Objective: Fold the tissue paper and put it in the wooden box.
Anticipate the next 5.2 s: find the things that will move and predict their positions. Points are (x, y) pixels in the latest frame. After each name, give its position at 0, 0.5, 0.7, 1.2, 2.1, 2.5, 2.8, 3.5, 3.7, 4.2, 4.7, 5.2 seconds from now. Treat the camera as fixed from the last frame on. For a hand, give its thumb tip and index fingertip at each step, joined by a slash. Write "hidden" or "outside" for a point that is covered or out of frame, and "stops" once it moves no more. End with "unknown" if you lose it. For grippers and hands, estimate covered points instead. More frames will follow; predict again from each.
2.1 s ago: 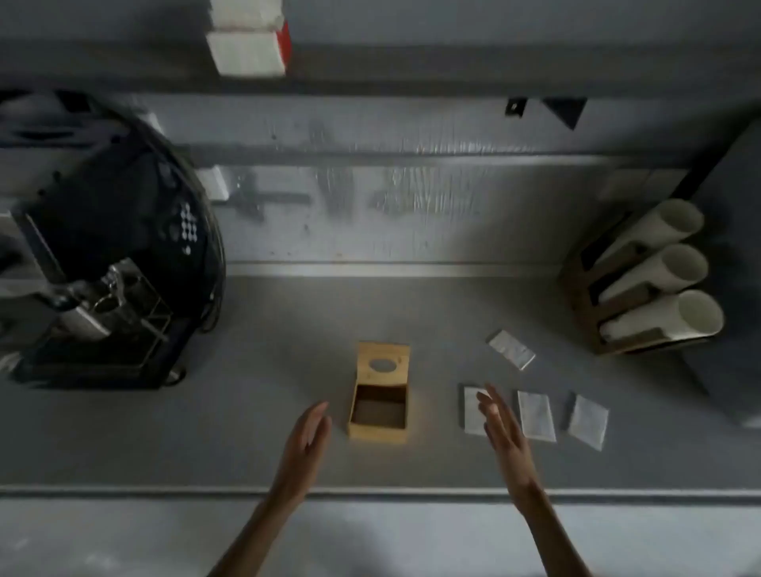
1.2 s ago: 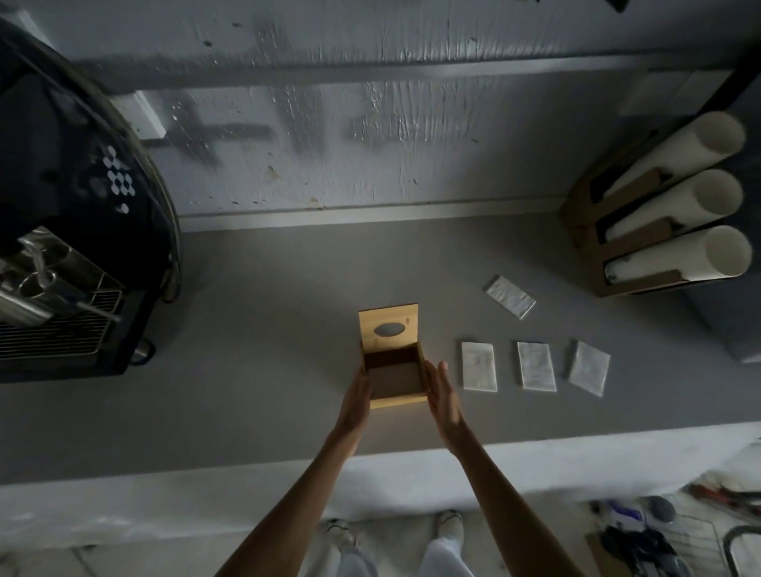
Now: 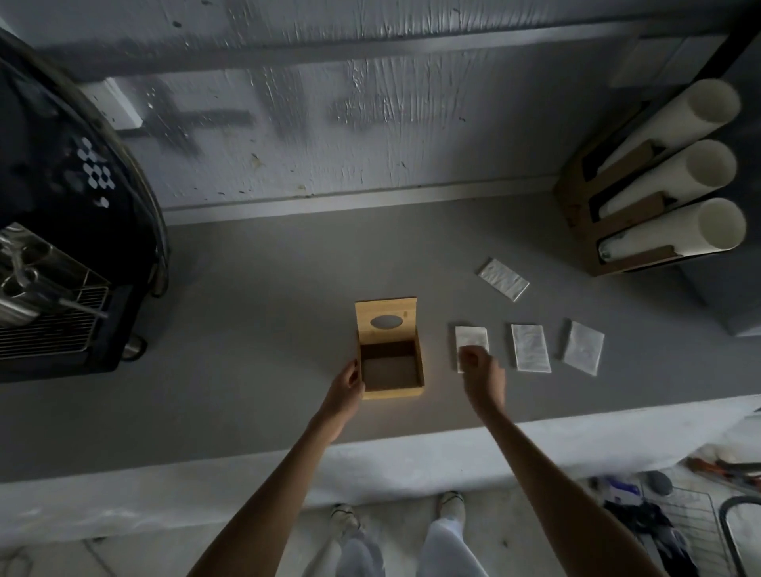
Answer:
white folded tissue: (471, 345) (471, 351) (471, 354) (537, 341) (522, 348) (521, 346) (595, 330) (577, 347) (571, 350) (561, 344) (500, 270) (498, 288)
right hand: (463, 355)/(459, 353) (487, 341)/(498, 343) (488, 345)/(487, 347) (551, 344)/(549, 337) (534, 351)/(546, 348) (530, 351)/(526, 352) (603, 342)/(608, 339) (589, 354)/(592, 350) (583, 355)/(585, 352) (571, 345)/(580, 345) (509, 271)/(510, 265) (499, 289)/(511, 280)

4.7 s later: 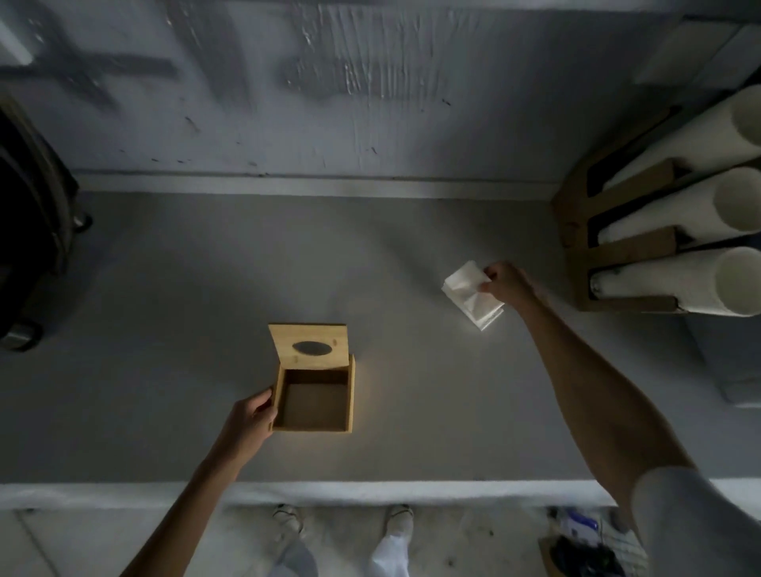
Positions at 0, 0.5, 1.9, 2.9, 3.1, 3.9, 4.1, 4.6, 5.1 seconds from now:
white folded tissue: (470, 292) (466, 311) (237, 377) (423, 459) (427, 450) (421, 448) (423, 449) (422, 451) (421, 458)
left hand: (277, 406)/(289, 398) (273, 411)/(289, 397) (219, 383)/(230, 367) (415, 453)/(416, 445) (406, 457)/(415, 430) (405, 449)/(415, 434) (402, 446)/(416, 434) (402, 452)/(405, 426) (396, 454)/(402, 443)
right hand: (479, 294)/(482, 288) (467, 313)/(482, 303) (261, 396)/(268, 371) (445, 467)/(439, 446) (439, 466)/(442, 434) (437, 453)/(435, 424) (442, 456)/(431, 439) (445, 468)/(454, 432) (448, 474)/(445, 455)

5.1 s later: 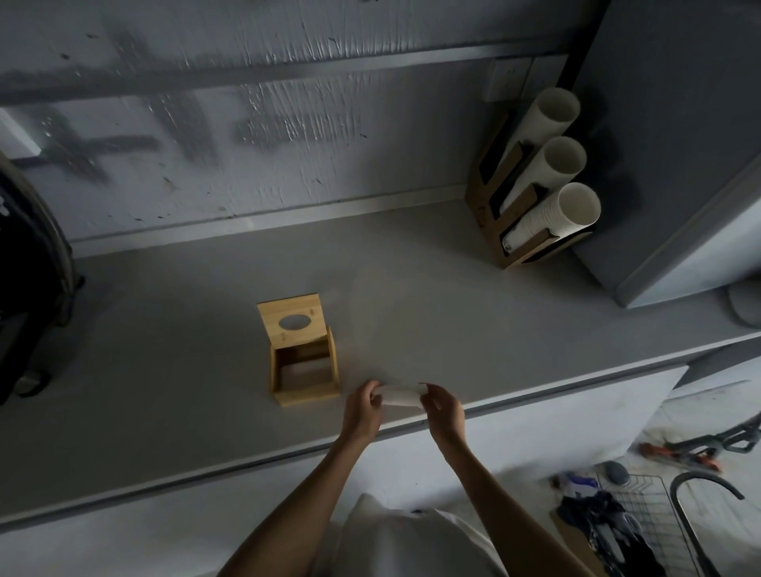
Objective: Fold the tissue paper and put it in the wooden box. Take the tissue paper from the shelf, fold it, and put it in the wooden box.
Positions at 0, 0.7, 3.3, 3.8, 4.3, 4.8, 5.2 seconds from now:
wooden box with hinged lid: (302, 358) (302, 358) (340, 363) (338, 366) (336, 375) (333, 381) (308, 379)
white folded tissue: (401, 395) (317, 365) hidden (289, 372) (304, 372) stops
left hand: (380, 396)/(384, 390) (292, 366)/(294, 366) (293, 388)/(297, 381) (293, 377)/(298, 375) (291, 377)/(285, 370) (277, 357)/(300, 368) (260, 369)/(271, 371)
right hand: (424, 400)/(418, 387) (347, 365)/(348, 355) (290, 375)/(287, 374) (298, 369)/(294, 356) (319, 357)/(325, 362) (323, 340)/(323, 328) (349, 341)/(334, 356)

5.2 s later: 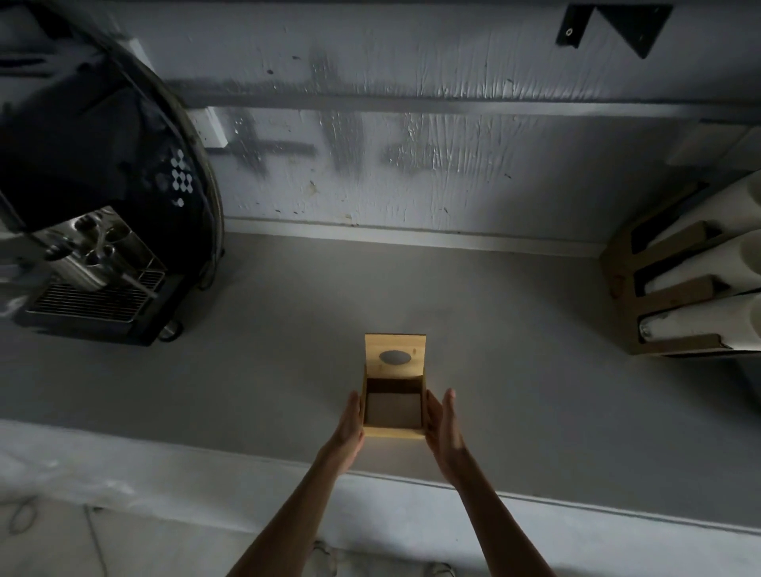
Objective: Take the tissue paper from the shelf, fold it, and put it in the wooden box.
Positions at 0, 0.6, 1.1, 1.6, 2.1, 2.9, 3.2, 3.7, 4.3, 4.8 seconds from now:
thick stack of white tissues: hidden hidden outside outside outside outside outside (448, 245) (445, 417) (442, 413)
left hand: (357, 392)/(363, 393) (293, 403)/(303, 407) (291, 367)/(296, 375) outside outside outside outside (424, 265)/(432, 230) (425, 443)/(438, 392) (431, 432)/(440, 393)
right hand: (447, 390)/(422, 394) (368, 383)/(354, 382) (368, 341)/(357, 348) outside outside outside outside (463, 288)/(455, 234) (452, 441)/(463, 402) (442, 434)/(458, 397)

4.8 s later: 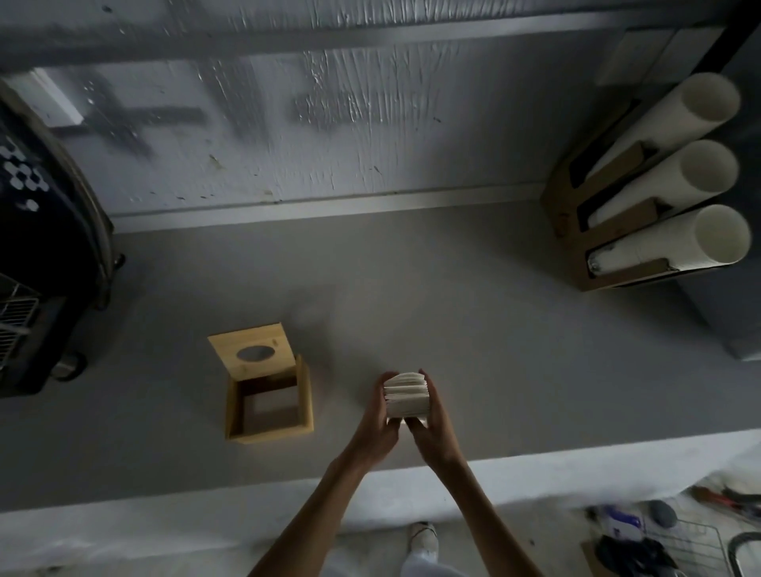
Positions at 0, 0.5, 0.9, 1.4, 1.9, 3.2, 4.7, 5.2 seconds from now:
thick stack of white tissues: (405, 395) (426, 415) (411, 414) (409, 412) (408, 418) (411, 414) (420, 423) (422, 428)
left hand: (397, 419)/(400, 376) (407, 436)/(414, 388) (405, 435)/(396, 384) (393, 445)/(380, 384) (391, 435)/(391, 388) (386, 422)/(390, 397) (413, 443)/(402, 403) (403, 432)/(402, 408)
right hand: (409, 418)/(420, 374) (440, 429)/(438, 403) (421, 434)/(443, 387) (418, 438)/(438, 391) (430, 441)/(432, 403) (428, 427)/(432, 400) (443, 446)/(450, 402) (440, 444)/(441, 418)

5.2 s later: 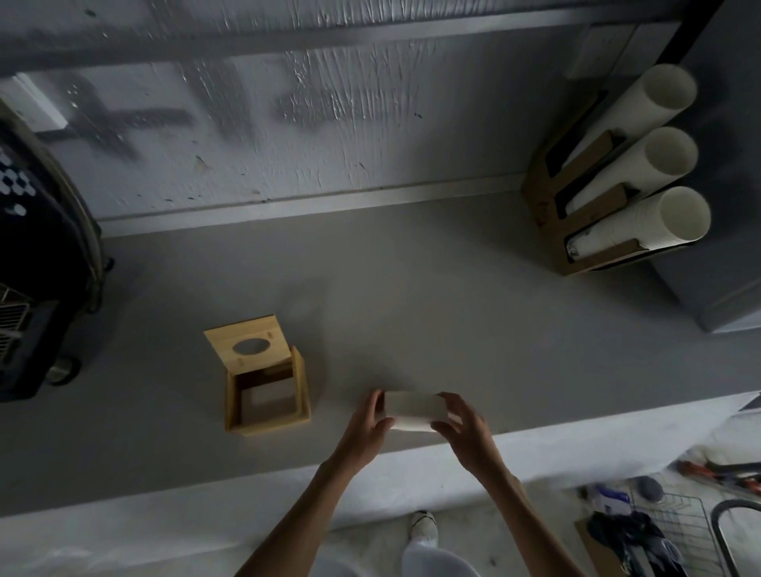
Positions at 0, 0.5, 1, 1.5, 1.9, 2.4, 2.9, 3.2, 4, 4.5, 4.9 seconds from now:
thick stack of white tissues: (416, 410) (392, 427) (256, 383) (252, 394) (258, 394) (263, 397) (261, 398) (253, 398) (268, 402) (277, 398) (265, 401)
left hand: (398, 415)/(396, 393) (366, 426)/(367, 421) (233, 385)/(228, 397) (227, 391)/(218, 402) (229, 388)/(231, 396) (235, 399)/(226, 398) (243, 398)/(242, 404) (242, 399)/(239, 402) (235, 393)/(246, 408) (238, 392)/(251, 402) (236, 394)/(251, 403)
right hand: (433, 424)/(434, 399) (418, 425)/(410, 416) (278, 375)/(281, 377) (278, 381)/(276, 396) (280, 377)/(292, 375) (282, 390)/(310, 379) (272, 386)/(287, 363) (251, 393)/(257, 387) (256, 398)/(260, 400) (252, 406)/(264, 394) (247, 405)/(249, 390)

